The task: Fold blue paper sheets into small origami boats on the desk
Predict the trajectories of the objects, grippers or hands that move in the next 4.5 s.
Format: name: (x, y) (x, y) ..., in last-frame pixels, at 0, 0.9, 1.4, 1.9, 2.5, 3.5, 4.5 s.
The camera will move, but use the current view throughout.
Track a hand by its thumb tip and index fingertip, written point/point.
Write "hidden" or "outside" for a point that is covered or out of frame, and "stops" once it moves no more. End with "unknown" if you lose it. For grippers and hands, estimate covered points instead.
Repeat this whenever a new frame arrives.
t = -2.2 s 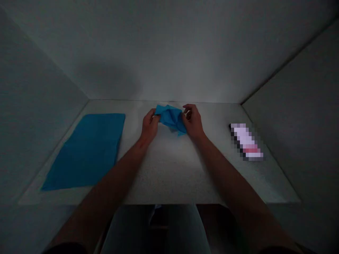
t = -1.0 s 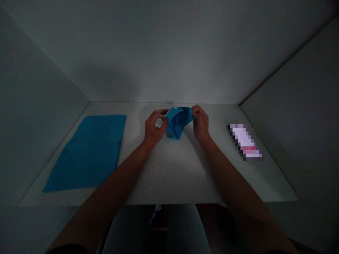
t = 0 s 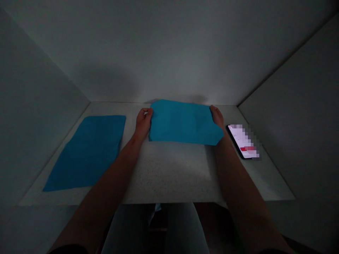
blue paper sheet: (183, 123) (178, 129) (179, 128) (182, 127) (183, 128) (89, 143) (95, 146)
left hand: (153, 107)/(151, 113) (167, 123)/(161, 117) (158, 114)/(152, 112) (159, 136)/(155, 135) (155, 134)/(153, 135) (71, 115)/(76, 116) (89, 113)/(87, 102)

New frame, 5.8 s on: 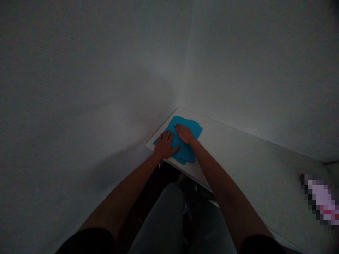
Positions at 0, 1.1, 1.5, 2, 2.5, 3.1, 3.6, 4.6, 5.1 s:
blue paper sheet: (180, 138) (180, 138) (180, 138) (183, 141) (197, 146) (225, 171) (221, 169) (219, 167) (224, 167)
blue paper sheet: hidden hidden hidden hidden hidden (243, 185) (234, 182) (216, 174) (185, 149)
left hand: (179, 146)/(174, 134) (176, 141)/(174, 133) (174, 164)/(177, 154) (174, 161)/(172, 159) (207, 163)/(208, 160) (232, 205)/(232, 186) (207, 165)/(198, 155) (205, 155)/(199, 160) (168, 138)/(164, 130)
right hand: (176, 129)/(174, 127) (252, 187)/(256, 176) (252, 185)/(254, 177) (251, 185)/(254, 177) (257, 185)/(258, 176) (254, 188)/(253, 176) (244, 192)/(242, 180) (242, 192)/(240, 177) (243, 192)/(244, 180)

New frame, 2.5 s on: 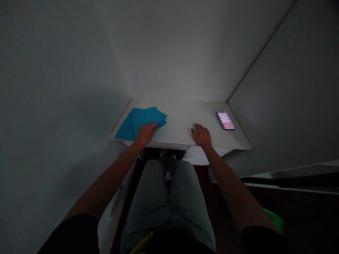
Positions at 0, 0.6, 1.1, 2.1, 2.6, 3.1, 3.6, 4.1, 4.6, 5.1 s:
blue paper sheet: (149, 121) (175, 130) (174, 131) (172, 130) (175, 129) (177, 129) (178, 133) (182, 117) (177, 130) (181, 127)
blue paper sheet: hidden (174, 128) (173, 131) (155, 128) (137, 125) stops
left hand: (156, 128)/(159, 127) (179, 146)/(178, 136) (163, 132)/(156, 128) (156, 124)/(152, 130) (124, 124)/(119, 119) (167, 149)/(168, 130) (163, 143)/(170, 132) (166, 115)/(165, 118) (167, 124)/(167, 124) (167, 123)/(167, 124)
right hand: (192, 128)/(195, 124) (190, 131)/(191, 125) (187, 136)/(186, 131) (186, 137)/(185, 130) (186, 136)/(187, 130) (187, 135)/(187, 129) (190, 131)/(187, 129) (201, 126)/(196, 121) (192, 129)/(190, 131) (193, 125)/(193, 128)

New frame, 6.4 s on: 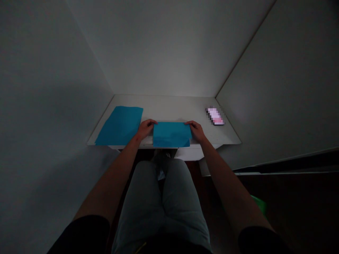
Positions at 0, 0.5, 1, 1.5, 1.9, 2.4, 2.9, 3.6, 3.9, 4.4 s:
blue paper sheet: (172, 134) (172, 132) (172, 126) (171, 122) (171, 122) (171, 129) (172, 129) (170, 128) (171, 127) (171, 125)
left hand: (154, 125)/(157, 124) (158, 125)/(157, 122) (161, 126)/(158, 123) (158, 121)/(155, 122) (159, 124)/(157, 121) (164, 128)/(165, 128) (167, 137)/(167, 130) (160, 125)/(162, 125) (161, 127)/(161, 125) (161, 128)/(160, 126)
right hand: (188, 125)/(185, 125) (185, 126)/(185, 119) (184, 125)/(185, 127) (183, 125)/(183, 123) (184, 124)/(183, 120) (182, 129)/(178, 127) (176, 135)/(178, 125) (179, 130)/(180, 126) (182, 126)/(182, 127) (183, 125)/(186, 128)

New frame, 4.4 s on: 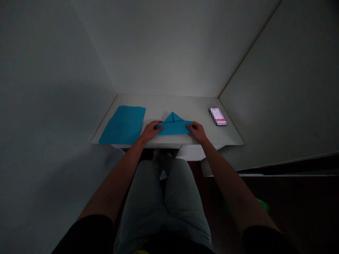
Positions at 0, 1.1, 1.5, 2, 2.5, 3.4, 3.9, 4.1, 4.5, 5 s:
left hand: (163, 128)/(163, 126) (160, 128)/(162, 125) (156, 124)/(160, 123) (160, 125)/(160, 121) (161, 124)/(157, 119) (158, 128)/(162, 124) (161, 124)/(157, 128) (161, 123)/(158, 123) (163, 126)/(160, 124) (162, 126)/(160, 126)
right hand: (186, 125)/(188, 128) (188, 125)/(187, 124) (185, 126)/(184, 125) (184, 126)/(185, 126) (185, 126)/(188, 120) (189, 128)/(185, 124) (186, 125)/(189, 128) (185, 125)/(188, 126) (185, 126)/(185, 124) (185, 126)/(185, 124)

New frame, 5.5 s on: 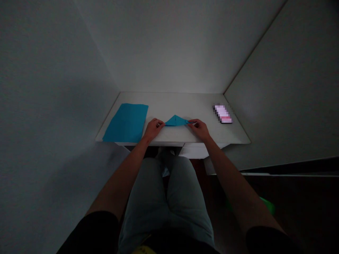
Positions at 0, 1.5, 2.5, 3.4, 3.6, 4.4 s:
blue paper sheet: (176, 121) (171, 124) (174, 128) (175, 130) (177, 132) (178, 126)
left hand: (164, 124)/(163, 125) (164, 127)/(163, 118) (168, 130)/(169, 127) (166, 129)/(173, 126) (171, 139)/(176, 130) (175, 126)/(173, 127)
right hand: (187, 124)/(188, 122) (184, 127)/(186, 122) (182, 130)/(182, 127) (184, 130)/(179, 127) (185, 127)/(182, 126) (184, 126)/(185, 123)

